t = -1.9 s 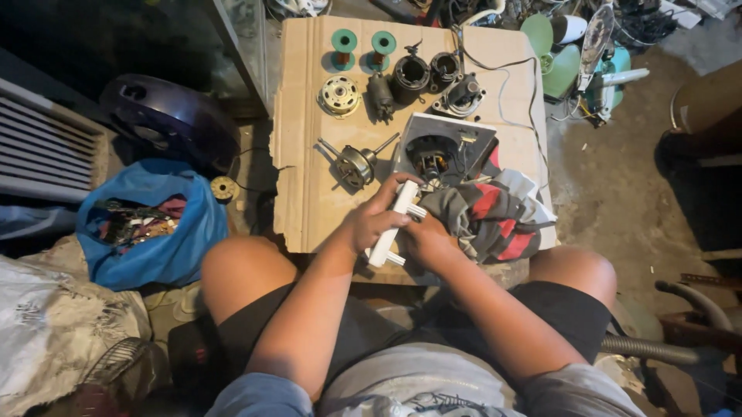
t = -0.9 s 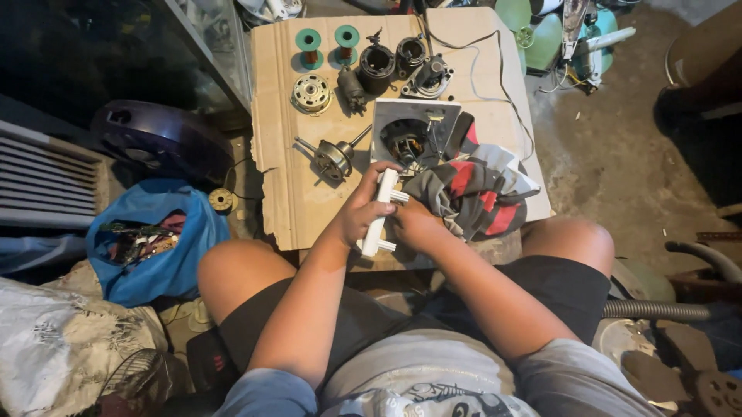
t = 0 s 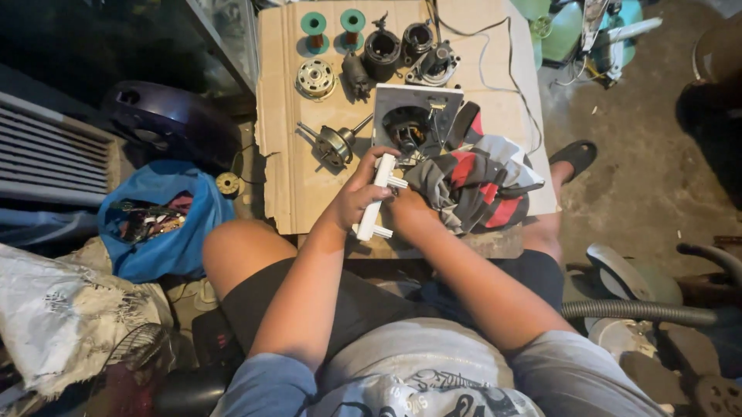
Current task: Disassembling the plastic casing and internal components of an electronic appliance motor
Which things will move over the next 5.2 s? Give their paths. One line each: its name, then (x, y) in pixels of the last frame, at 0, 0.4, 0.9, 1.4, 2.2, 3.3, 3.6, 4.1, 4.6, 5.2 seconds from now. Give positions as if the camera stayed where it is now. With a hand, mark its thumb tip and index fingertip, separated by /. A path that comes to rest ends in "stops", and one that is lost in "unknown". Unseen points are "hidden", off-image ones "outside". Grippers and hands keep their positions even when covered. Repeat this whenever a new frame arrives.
left hand: (387, 193)/(394, 153) (378, 187)/(384, 149) (370, 189)/(378, 151) (373, 194)/(379, 153) (390, 200)/(397, 157) (380, 195)/(388, 154) (380, 193)/(389, 152) (378, 195)/(385, 154) stops
right hand: (390, 207)/(391, 201) (385, 200)/(382, 194) (394, 212)/(375, 195) (401, 211)/(380, 197) (393, 217)/(391, 207) (397, 224)/(384, 213) (396, 225)/(385, 217) (392, 240)/(390, 238) (388, 236)/(394, 240) (384, 259)/(385, 253)

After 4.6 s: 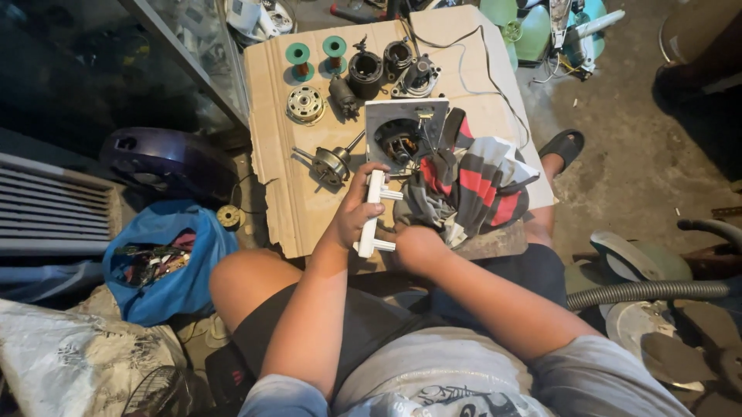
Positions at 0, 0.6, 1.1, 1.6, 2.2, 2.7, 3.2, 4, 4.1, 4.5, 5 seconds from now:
white plastic vented casing cover: (372, 213) (372, 215) (368, 217) (370, 216) (349, 233) (346, 231) (355, 229) stops
left hand: (380, 207)/(383, 165) (378, 208)/(382, 168) (382, 219)/(365, 189) (370, 219)/(360, 196) (355, 228)/(368, 177) (358, 204)/(358, 176) (372, 205)/(375, 176) stops
right hand: (394, 247)/(400, 251) (392, 271)/(392, 265) (396, 243)/(393, 232) (384, 242)/(379, 226) (380, 239)/(376, 224) (371, 223)/(363, 207) (376, 229)/(367, 221) (386, 234)/(369, 219) (383, 237)/(367, 217) (382, 238)/(367, 227) (384, 224)/(368, 215)

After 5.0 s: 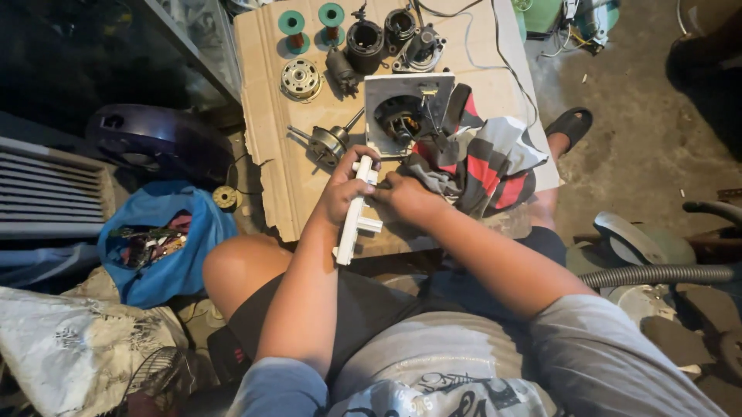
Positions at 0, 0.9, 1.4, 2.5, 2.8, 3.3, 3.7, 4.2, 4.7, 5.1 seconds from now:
white plastic vented casing cover: (355, 210) (352, 210) (336, 213) (336, 220) (334, 221) (343, 222) (345, 227) (333, 229) (337, 227) (335, 210)
red, gray and black striped cloth: (478, 166) (473, 169) (467, 172) (435, 185) (440, 184) (433, 186) (444, 186) (441, 184) (445, 181) (460, 177)
left hand: (372, 190)/(377, 157) (368, 188)/(373, 155) (318, 162)/(332, 137) (318, 156)/(331, 146) (317, 161)/(328, 140) (324, 157)/(337, 147) (325, 164)/(336, 146) (314, 172)/(323, 149) (317, 173)/(326, 146) (315, 182)/(293, 162)
right hand: (384, 205)/(367, 195) (373, 213)/(363, 196) (404, 166)/(396, 154) (370, 240)/(370, 225) (383, 217)/(380, 206) (377, 233)/(350, 217) (385, 218)/(362, 193) (377, 270)/(370, 244) (387, 232)/(373, 219) (431, 185)/(427, 181)

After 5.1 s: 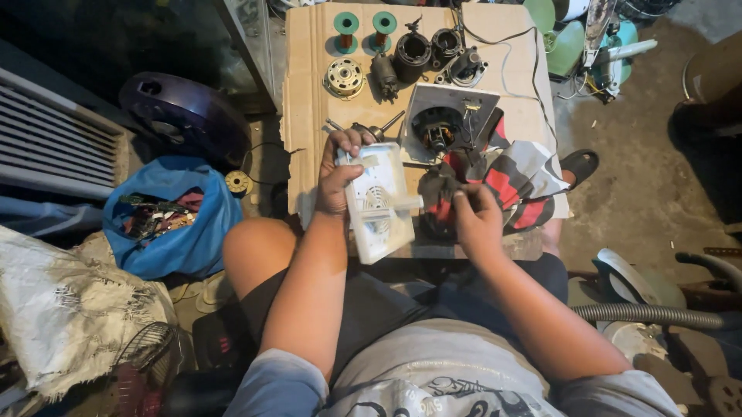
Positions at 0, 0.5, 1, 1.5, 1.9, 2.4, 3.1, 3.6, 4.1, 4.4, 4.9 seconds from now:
white plastic vented casing cover: (377, 203) (384, 199) (390, 199) (391, 208) stops
left hand: (362, 172)/(345, 150) (384, 170)/(356, 168) (390, 171)/(363, 172) (397, 170)/(382, 164) (393, 165)/(380, 158) (393, 166)/(381, 162) stops
right hand: (461, 195)/(458, 190) (403, 243)/(401, 227) (410, 247)/(406, 229) (415, 242)/(408, 229) (408, 240)/(407, 230) (415, 241)/(407, 228) (439, 230)/(445, 235) (421, 234)/(418, 218) (418, 236)/(412, 229) (418, 234)/(410, 230) (421, 242)/(410, 238)

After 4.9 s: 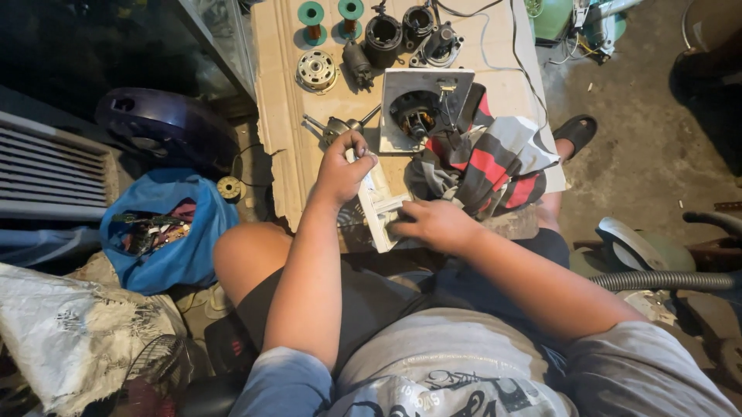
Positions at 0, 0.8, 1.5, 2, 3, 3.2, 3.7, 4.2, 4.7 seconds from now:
left hand: (373, 160)/(360, 157) (373, 158)/(361, 156) (375, 153)/(358, 157) (380, 157)/(363, 160) (387, 164)/(373, 163) stops
right hand: (409, 232)/(397, 230) (410, 234)/(400, 227) (400, 220)/(396, 221) (407, 218)/(406, 221) (411, 235)/(405, 224) (407, 242)/(398, 230) (408, 240)/(397, 233) (408, 252)/(395, 243) (414, 251)/(397, 240)

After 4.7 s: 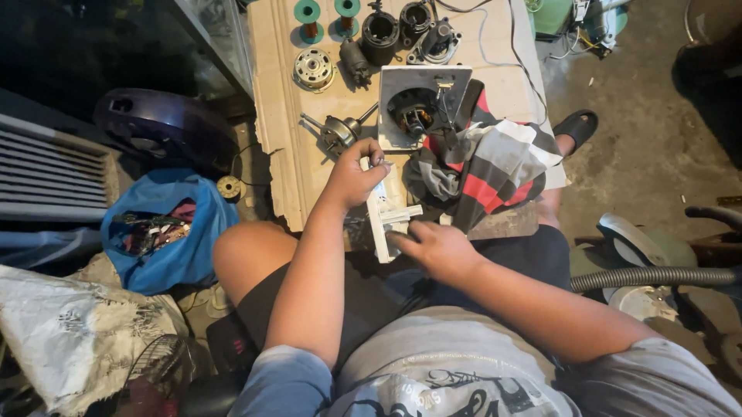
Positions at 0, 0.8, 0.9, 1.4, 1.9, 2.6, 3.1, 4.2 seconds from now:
right hand: (412, 251)/(395, 240) (405, 249)/(395, 236) (400, 249)/(389, 234) (401, 249)/(389, 240) (408, 242)/(393, 232) (412, 247)/(393, 236) (408, 241)/(393, 231) (429, 252)/(418, 239)

